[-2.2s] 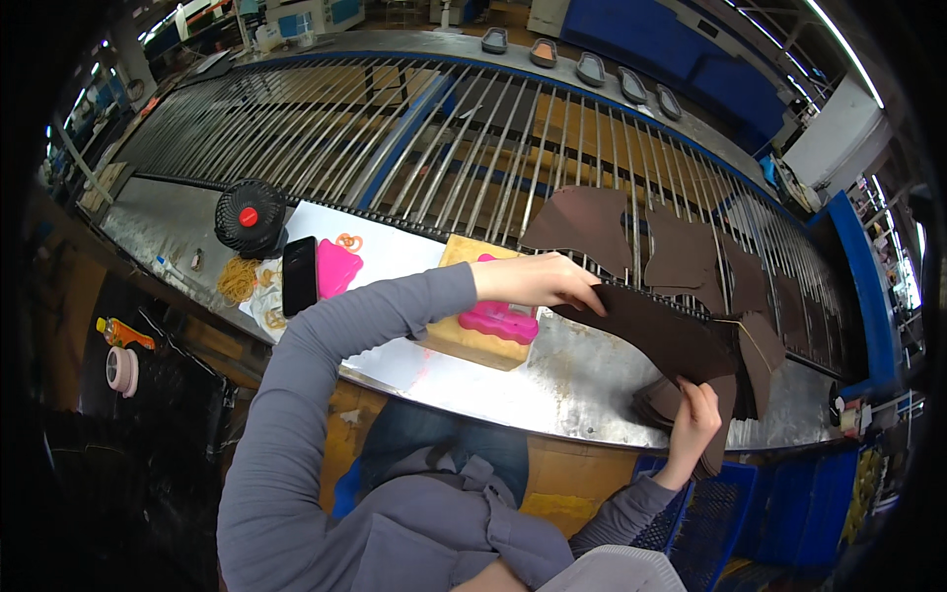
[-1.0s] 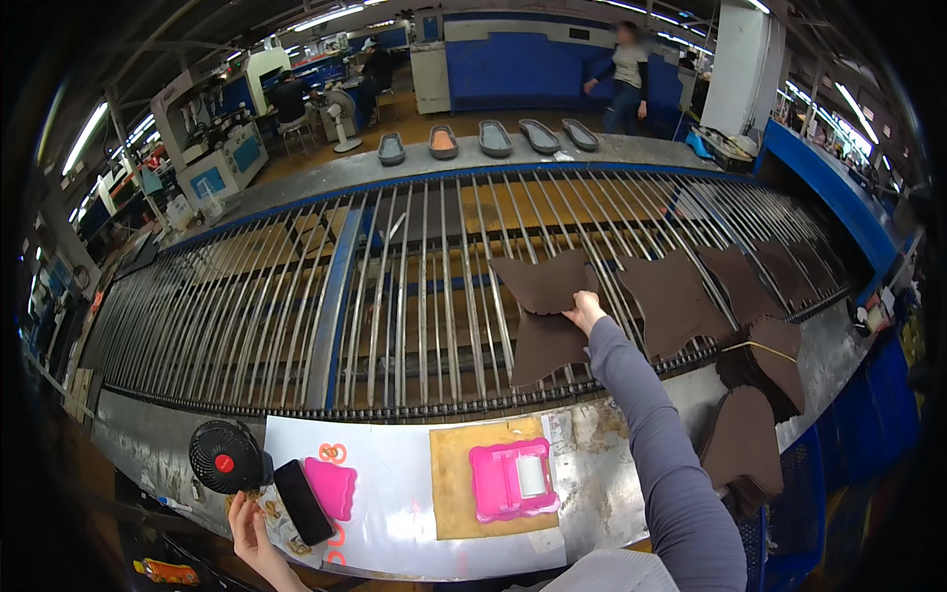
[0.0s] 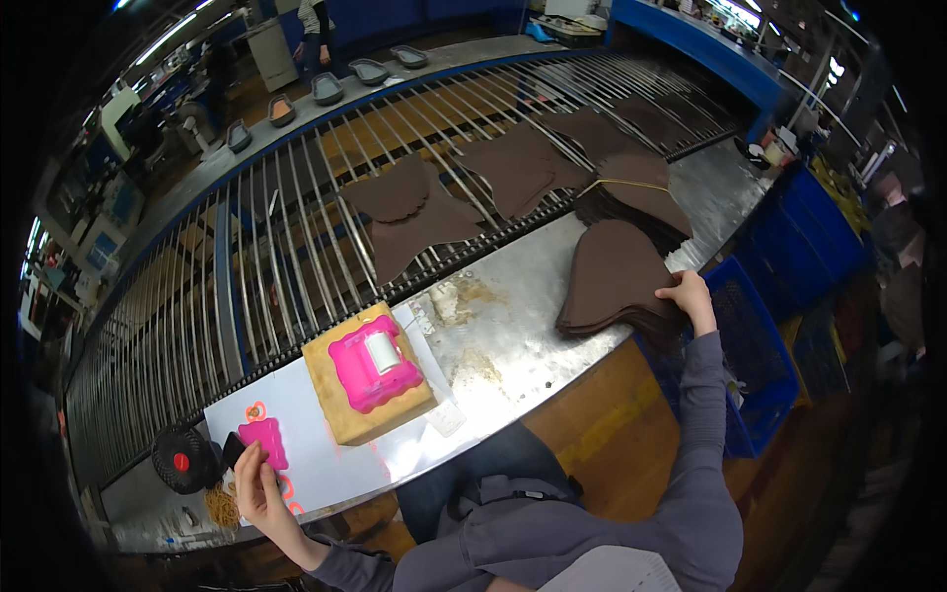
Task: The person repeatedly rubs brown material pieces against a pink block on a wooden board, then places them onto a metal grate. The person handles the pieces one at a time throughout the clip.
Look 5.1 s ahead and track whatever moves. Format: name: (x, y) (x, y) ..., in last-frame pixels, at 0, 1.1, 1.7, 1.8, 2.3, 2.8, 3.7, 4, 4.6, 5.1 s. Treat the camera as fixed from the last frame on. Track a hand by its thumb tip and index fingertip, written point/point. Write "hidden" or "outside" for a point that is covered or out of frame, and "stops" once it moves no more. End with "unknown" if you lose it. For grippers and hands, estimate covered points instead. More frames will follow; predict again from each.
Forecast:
brown scalloped material piece: (614, 274) (258, 344) (282, 349) (297, 346) (423, 318) (508, 286) (403, 194) (393, 209) stops
brown scalloped material piece: hidden (616, 279) (616, 279) (616, 279) (616, 279) (616, 279) (616, 279) (616, 279) (607, 276) (574, 206)
left hand: (261, 463)/(258, 447) (268, 422)/(266, 397) (282, 415)/(285, 393) (293, 407)/(299, 385) (365, 366)/(385, 344) (463, 325)/(488, 293) (229, 451)/(224, 439) (245, 458)/(240, 444) (284, 440)/(278, 424) (408, 452)/(402, 423)
right hand: (660, 296)/(676, 279) (374, 327)/(345, 331) (390, 329)/(364, 331) (410, 324)/(384, 325) (495, 313)/(484, 312) (607, 288)/(591, 278) (426, 219)/(424, 200) (486, 224)/(484, 202) (664, 297)/(683, 285) (698, 304)/(703, 277)

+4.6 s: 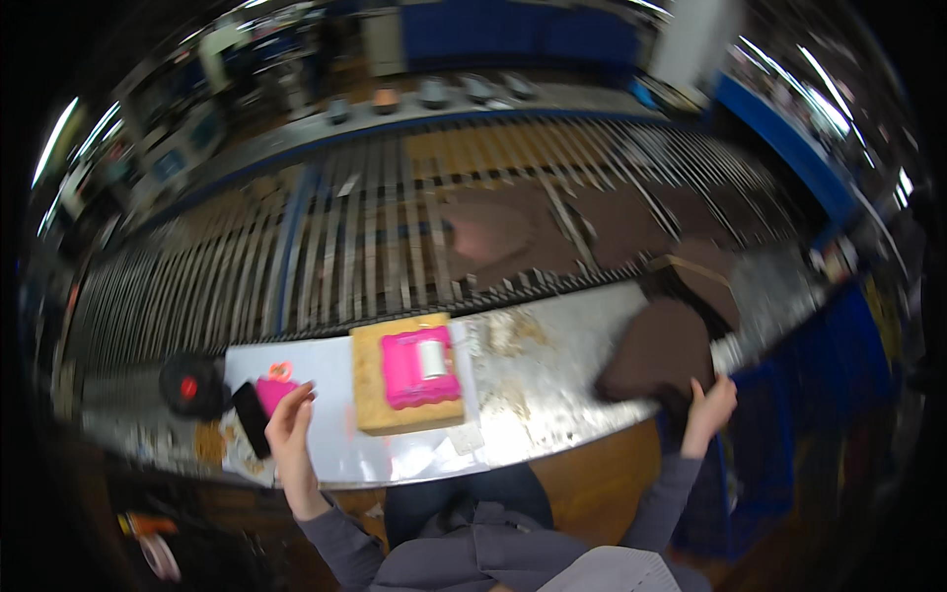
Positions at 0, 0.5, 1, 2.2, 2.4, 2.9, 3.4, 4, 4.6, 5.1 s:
brown scalloped material piece: (658, 352) (659, 280) (396, 374) (396, 326) (439, 332) (547, 343) (565, 295) (335, 209) (417, 202) (431, 231)
left hand: (311, 402)/(311, 386) (441, 453)/(448, 426) (317, 380)/(329, 358) (352, 363)/(366, 343) (374, 361)/(397, 342) (454, 355)/(496, 343) (501, 326)/(526, 302) (347, 238)/(342, 212) (409, 235)/(406, 217) (421, 261)/(418, 248)
right hand: (703, 386)/(724, 380) (735, 398)/(747, 375) (485, 328)/(465, 322) (493, 343)/(476, 336) (509, 349)/(498, 343) (597, 366)/(590, 360) (716, 307)/(699, 296) (588, 398)/(587, 388) (587, 402)/(584, 398) (589, 407)/(586, 401)

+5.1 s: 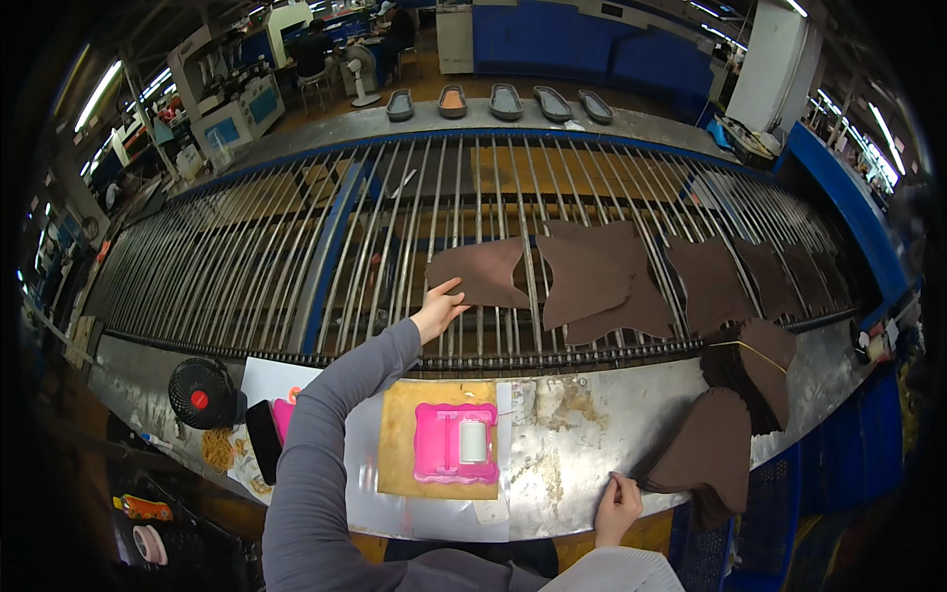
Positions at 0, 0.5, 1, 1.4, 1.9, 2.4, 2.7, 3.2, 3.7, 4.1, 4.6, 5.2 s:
brown scalloped material piece: (479, 274) (498, 305) (498, 305) (498, 305) (498, 305) (498, 305) (498, 305) (498, 305) (498, 305) (498, 305) hidden hidden
brown scalloped material piece: (706, 444) (706, 444) (699, 437) (705, 435) (740, 376) (372, 382) (339, 386) (371, 396) (536, 427) (617, 435) (494, 286) (501, 317)
left hand: (462, 295)/(460, 278) (449, 303)/(454, 299) (352, 407)/(359, 381) (336, 484)/(333, 454) (394, 516)/(406, 495) (327, 453)/(335, 433) (299, 446)/(303, 427) (330, 441)/(336, 422) (431, 432)/(457, 422) (509, 434)/(541, 427) (441, 315)/(451, 308) (425, 325)/(433, 312)
right hand: (615, 482)/(613, 475) (641, 488)/(641, 481) (724, 466)/(746, 462) (743, 464)/(752, 465) (798, 492)/(818, 455) (506, 432)/(482, 417) (456, 423)/(431, 408) (491, 422)/(468, 412) (569, 439)/(561, 429) (679, 462)/(671, 451) (572, 322)/(570, 305) (618, 355)/(621, 344)

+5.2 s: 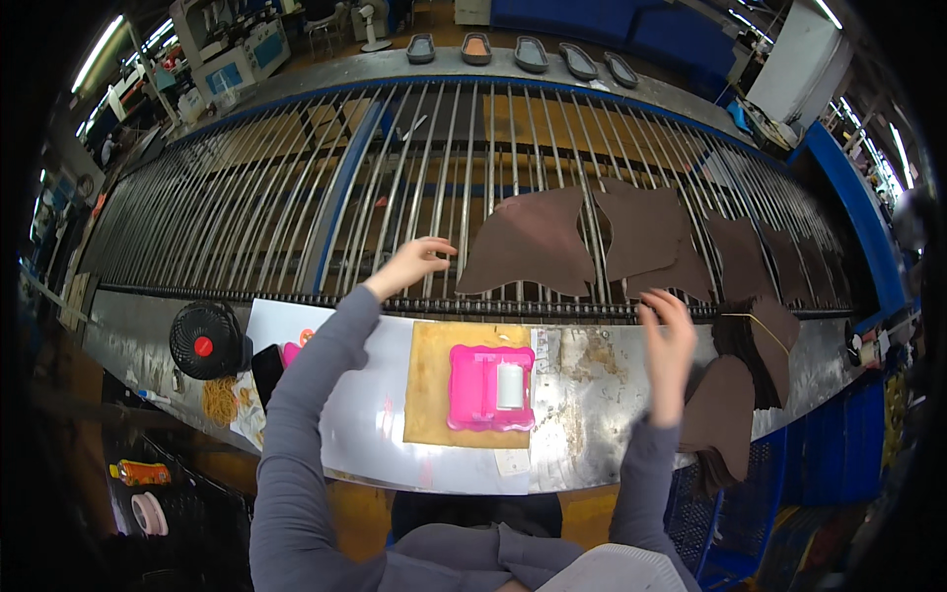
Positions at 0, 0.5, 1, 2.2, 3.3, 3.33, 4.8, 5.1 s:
brown scalloped material piece: (719, 407) (719, 407) (712, 404) (404, 290) (558, 356) (565, 358) (561, 196) (564, 206)
left hand: (446, 266)/(453, 253) (354, 401)/(356, 380) (374, 418)/(378, 398) (349, 373)/(355, 347) (457, 375)/(482, 366) (465, 375)/(491, 366) (320, 313)/(327, 296) (340, 360)/(349, 342)
right hand: (645, 309)/(648, 298) (731, 439)/(753, 436) (728, 424)/(747, 427) (536, 356)/(514, 345) (596, 372)/(594, 364) (601, 374)/(599, 367) (574, 219)/(569, 206) (584, 228)/(581, 235)

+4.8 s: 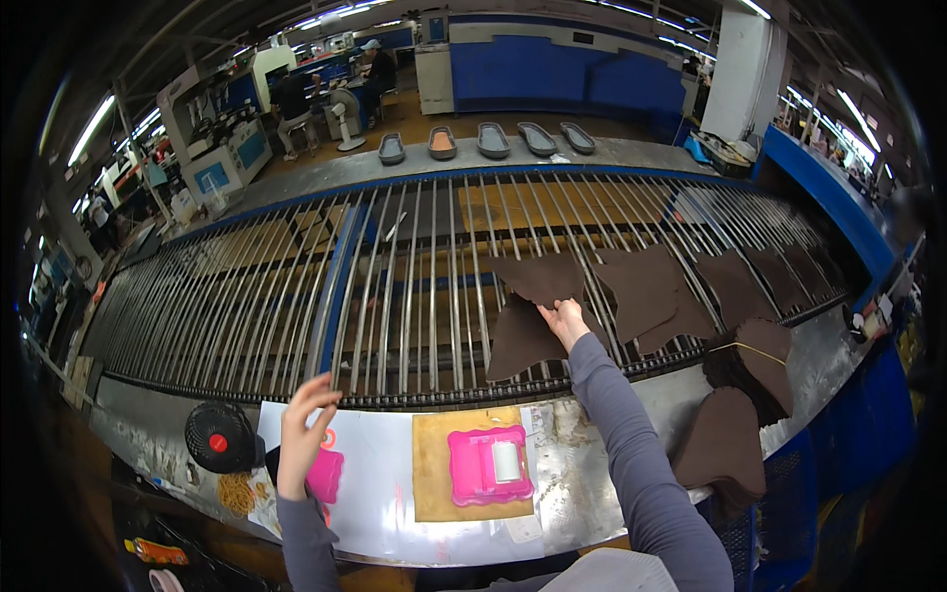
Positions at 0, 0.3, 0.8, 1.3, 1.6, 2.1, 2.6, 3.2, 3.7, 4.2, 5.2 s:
brown scalloped material piece: (542, 278) (545, 288) (551, 326) (551, 326) (551, 326) (551, 326) (551, 326) (551, 326) (551, 326) (551, 326) hidden
brown scalloped material piece: (724, 440) (724, 440) (724, 440) (722, 443) (739, 468) (464, 425) (394, 392) (386, 409) (431, 427) (560, 461) (609, 307)
left hand: (332, 411)/(337, 395) (354, 451)/(361, 435) (389, 499)/(395, 484) (391, 528)/(395, 511) (419, 532)/(424, 515) (433, 493)/(443, 472) (352, 455)/(358, 430) (345, 465)/(351, 442) (381, 459)/(393, 442) (480, 447)/(507, 438) (387, 310)/(391, 285)
right hand: (559, 297)/(553, 285) (569, 304)/(567, 311) (743, 488)/(766, 469) (759, 453)/(774, 447) (781, 466)/(794, 441) (638, 430)/(645, 391) (518, 424)/(490, 413) (497, 441)/(474, 427) (531, 434)/(513, 425) (600, 443)/(596, 436) (637, 303)/(642, 278)

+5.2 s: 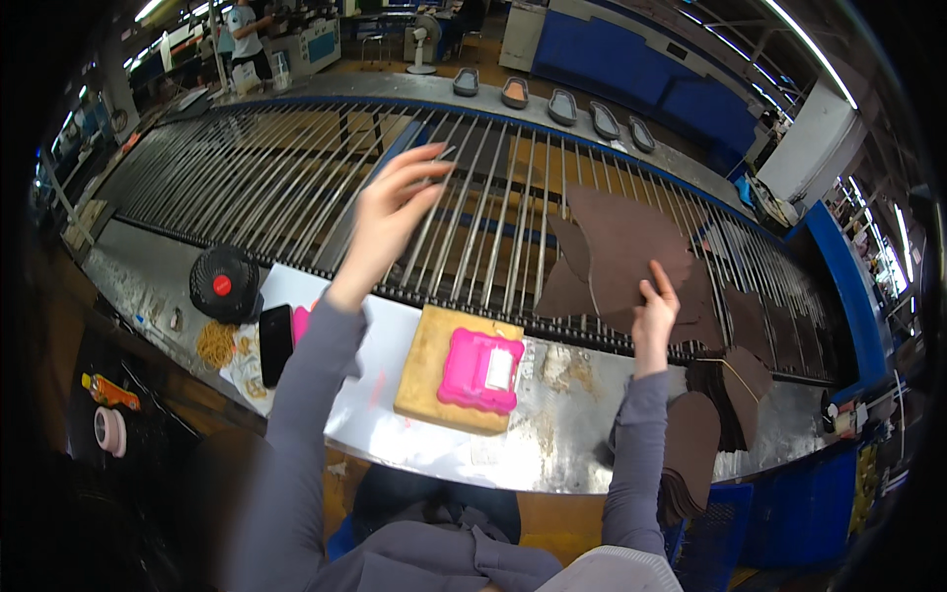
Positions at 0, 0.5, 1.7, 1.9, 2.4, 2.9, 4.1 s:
brown scalloped material piece: (629, 252) (583, 264) (590, 277) stops
brown scalloped material piece: (691, 441) (691, 441) (683, 432) (703, 410) (455, 286) (415, 285) (635, 334)
left hand: (437, 192)/(449, 172) (293, 330)/(294, 314) (328, 386)/(331, 370) (384, 410)/(395, 390) (379, 336)/(399, 316) (346, 334)/(363, 319) (563, 364)/(586, 348)
right hand: (643, 279)/(653, 259) (581, 282)/(585, 275) (718, 458)/(732, 449) (744, 459)/(748, 441) (535, 364)/(517, 327) (484, 344)/(463, 315) (715, 375)/(705, 357)

